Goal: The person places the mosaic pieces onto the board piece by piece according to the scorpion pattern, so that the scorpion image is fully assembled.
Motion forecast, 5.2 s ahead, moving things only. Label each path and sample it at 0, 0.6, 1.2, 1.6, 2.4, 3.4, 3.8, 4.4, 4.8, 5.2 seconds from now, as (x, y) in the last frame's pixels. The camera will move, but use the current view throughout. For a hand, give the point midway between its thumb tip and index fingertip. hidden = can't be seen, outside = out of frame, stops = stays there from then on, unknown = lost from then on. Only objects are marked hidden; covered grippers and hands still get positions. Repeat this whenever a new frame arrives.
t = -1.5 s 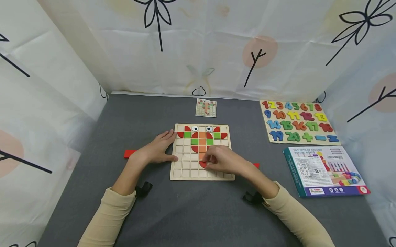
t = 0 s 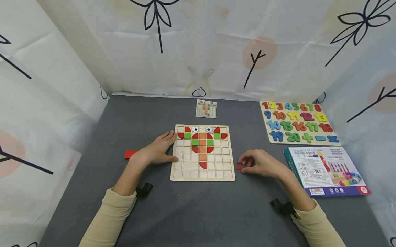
red triangular mosaic piece: (239, 167) (239, 167) (234, 163) (218, 163) (210, 166) stops
small red mosaic piece: (256, 166) (256, 166) (256, 166) (256, 166) (256, 166) (256, 166) (256, 166) (255, 165) (242, 166) (226, 169)
right hand: (240, 169) (239, 169) (233, 164) (217, 165) (209, 168) (244, 164) (254, 167) (254, 168) (241, 169) (224, 173)

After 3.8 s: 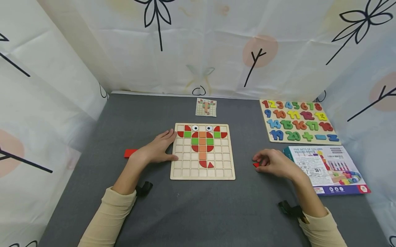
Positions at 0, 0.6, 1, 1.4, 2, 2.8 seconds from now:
small red mosaic piece: (256, 165) (255, 164) (242, 165) (226, 168) (212, 173) (211, 173)
right hand: (254, 166) (254, 167) (241, 168) (224, 172) (209, 176) (209, 175)

